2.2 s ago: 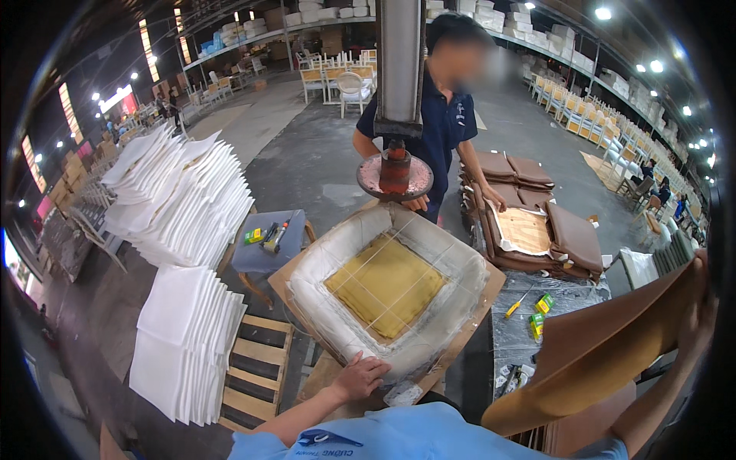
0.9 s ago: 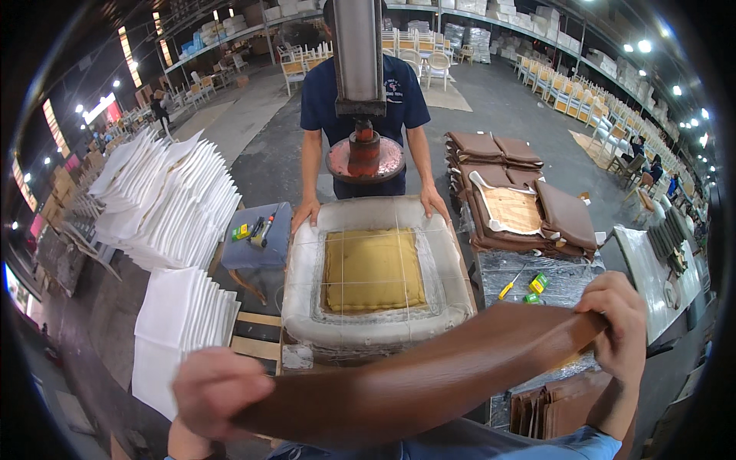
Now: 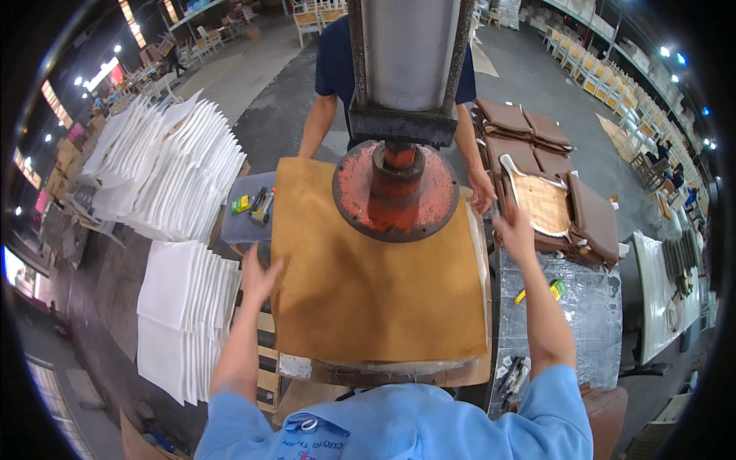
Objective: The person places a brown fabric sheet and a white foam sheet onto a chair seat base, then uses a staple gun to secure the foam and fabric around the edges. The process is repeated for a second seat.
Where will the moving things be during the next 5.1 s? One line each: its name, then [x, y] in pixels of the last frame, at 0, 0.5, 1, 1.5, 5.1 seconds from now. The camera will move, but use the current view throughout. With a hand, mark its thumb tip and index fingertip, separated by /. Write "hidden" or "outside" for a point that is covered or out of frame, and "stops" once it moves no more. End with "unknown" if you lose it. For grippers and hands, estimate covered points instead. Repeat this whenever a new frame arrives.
brown fabric sheet: [377, 274] [372, 282] [375, 282] [359, 289] [375, 263]
plywood seat base with white foam: [167, 316] [167, 316] [167, 316] [167, 316] [161, 287]
left hand: [278, 263]/[254, 245] [267, 324]/[271, 326] [276, 334]/[282, 338] [289, 331]/[293, 335] [134, 308]/[130, 304]
right hand: [479, 222]/[493, 203] [463, 330]/[475, 330] [486, 341]/[486, 344] [445, 339]/[450, 329] unknown

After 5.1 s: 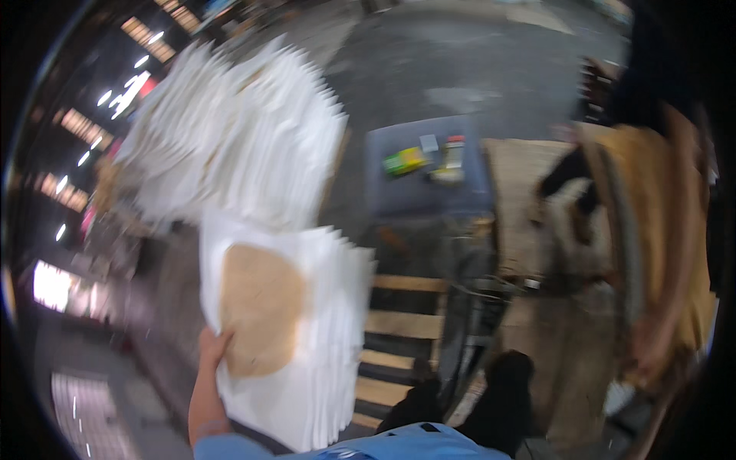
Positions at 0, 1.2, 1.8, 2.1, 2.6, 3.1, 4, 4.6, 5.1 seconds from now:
plywood seat base with white foam: [262, 316] hidden hidden hidden hidden hidden hidden hidden [685, 224]

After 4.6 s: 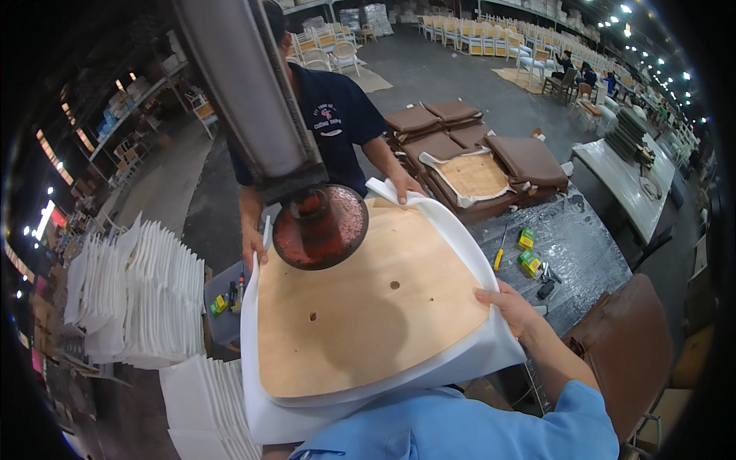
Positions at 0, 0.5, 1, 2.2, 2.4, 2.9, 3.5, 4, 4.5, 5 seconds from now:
left hand: [264, 353]/[284, 335] [288, 367]/[285, 357] [306, 369]/[293, 358] [311, 374]/[300, 364] [309, 376]/[300, 366] [316, 372]/[302, 365] [317, 370]/[303, 361] [316, 369]/[301, 362] [310, 369]/[297, 361] [309, 367]/[296, 359]
right hand: [478, 291]/[466, 285] [460, 295]/[467, 277] [455, 299]/[463, 274] [449, 316]/[464, 293] [447, 316]/[462, 295] [454, 310]/[467, 284] [453, 310]/[469, 287] [451, 314]/[465, 292] [446, 317]/[461, 294] [445, 317]/[458, 292]

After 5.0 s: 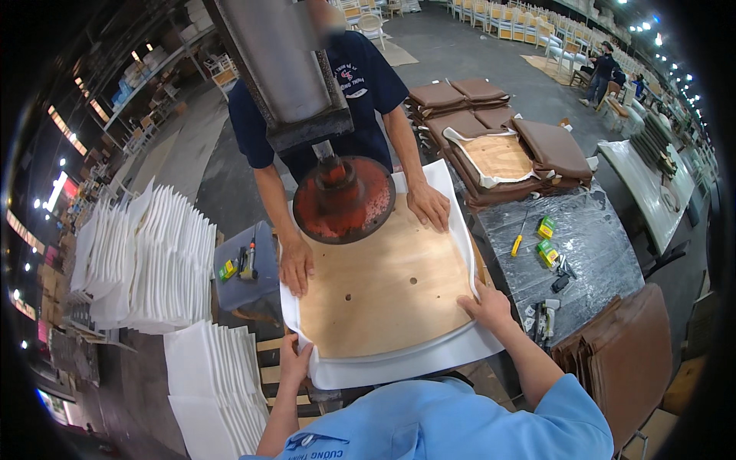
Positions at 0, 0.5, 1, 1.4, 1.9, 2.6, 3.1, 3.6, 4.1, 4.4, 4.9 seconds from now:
brown fabric sheet: [481, 264] [481, 264] [481, 264] [481, 264] [481, 264] [481, 264] [481, 264] [481, 264] [371, 354] [382, 348] [389, 352]
left hand: [312, 342]/[299, 333] [312, 343]/[300, 335] [304, 345]/[279, 340] [336, 390]/[346, 380] [335, 389]/[344, 390] [381, 343]/[371, 345] [379, 337]/[368, 338] [359, 364]/[373, 370] [382, 343]/[396, 361] [381, 348]/[390, 371] [382, 348]/[387, 373]
right hand: [457, 301]/[473, 276] [457, 301]/[475, 276] [462, 305]/[481, 274] [465, 304]/[482, 273] [483, 297]/[488, 267] [428, 311]/[443, 320] [428, 309]/[440, 317] [431, 357]/[425, 365] [416, 340]/[407, 360] [413, 343]/[416, 366] [417, 345]/[419, 369]

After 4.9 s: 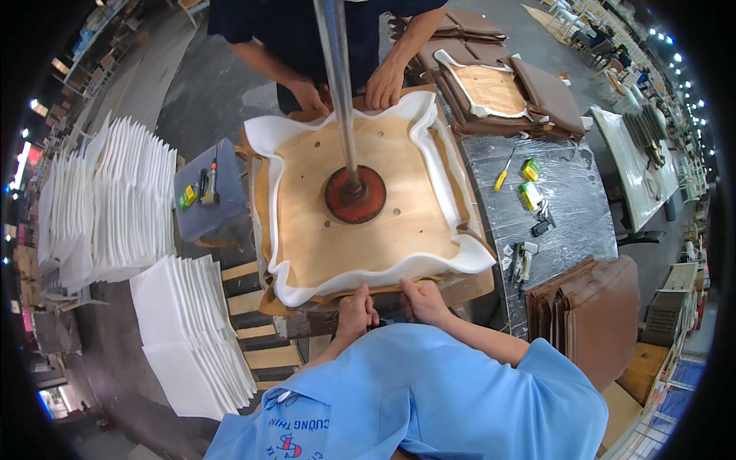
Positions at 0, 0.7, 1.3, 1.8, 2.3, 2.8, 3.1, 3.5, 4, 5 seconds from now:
brown fabric sheet: [374, 290] [373, 290] [380, 291] [365, 299] [362, 289] [331, 293] [332, 297] [375, 290] [347, 296] [362, 304]
grey pneumatic staple gun: [523, 261] [523, 261] [523, 261] [523, 261] [523, 261] [523, 261] [523, 261] [523, 261] [523, 261] [533, 287]
left hand: [361, 281]/[367, 310] [403, 271]/[416, 286] [407, 277]/[414, 304] [367, 307]/[382, 315] [304, 284]/[318, 294] [304, 279]/[317, 299] [300, 282]/[308, 308] [337, 308]/[345, 310] [382, 303]/[388, 280] [480, 279]/[487, 288]
right hand: [400, 279]/[401, 306] [428, 262]/[420, 288] [428, 272]/[437, 296] [433, 278]/[426, 298] [342, 278]/[327, 299] [337, 282]/[342, 302] [336, 290]/[338, 315] [406, 297]/[395, 308] [527, 268]/[530, 265] [553, 275]/[528, 267]

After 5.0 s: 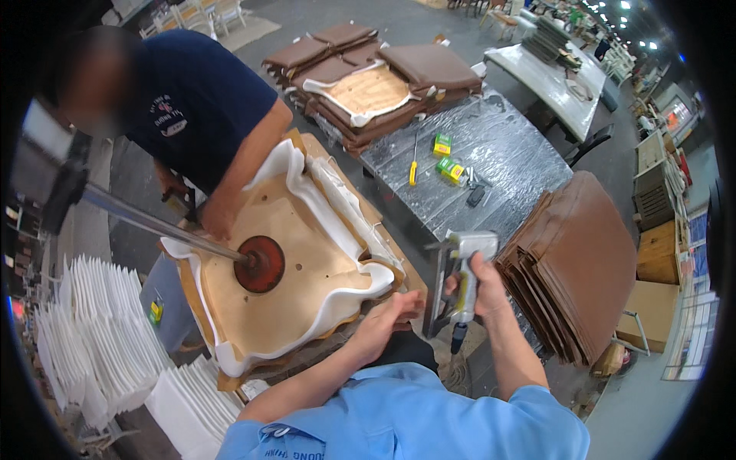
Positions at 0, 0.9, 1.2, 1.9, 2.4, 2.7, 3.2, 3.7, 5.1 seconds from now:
brown fabric sheet: [293, 356] [293, 356] [293, 356] [295, 359] [312, 338] [315, 334] [320, 331] [319, 340] [309, 346]
plywood seat base with white foam: [276, 267] [276, 267] [276, 267] [275, 273] [278, 270] [278, 273] [281, 270] [282, 271] [263, 276]
grey pneumatic staple gun: [460, 276] [421, 313] [422, 304] [454, 328] [396, 300] [388, 301] [367, 275] [365, 274] [376, 297]
left hand: [398, 294]/[418, 296] [426, 371]/[417, 320] [423, 341]/[408, 301] [370, 323]/[357, 306] [358, 304]/[349, 300] [354, 296]/[348, 298] [352, 286]/[344, 287] [351, 291]/[346, 285] [294, 294]/[297, 299]
right hand: [479, 253]/[452, 255] [452, 271]/[418, 291] [453, 276]/[417, 271] [424, 347]/[436, 302] [385, 319]/[386, 289] [378, 316]/[376, 282] [355, 290]/[365, 283] [357, 292]/[363, 280] [365, 312]/[360, 281]

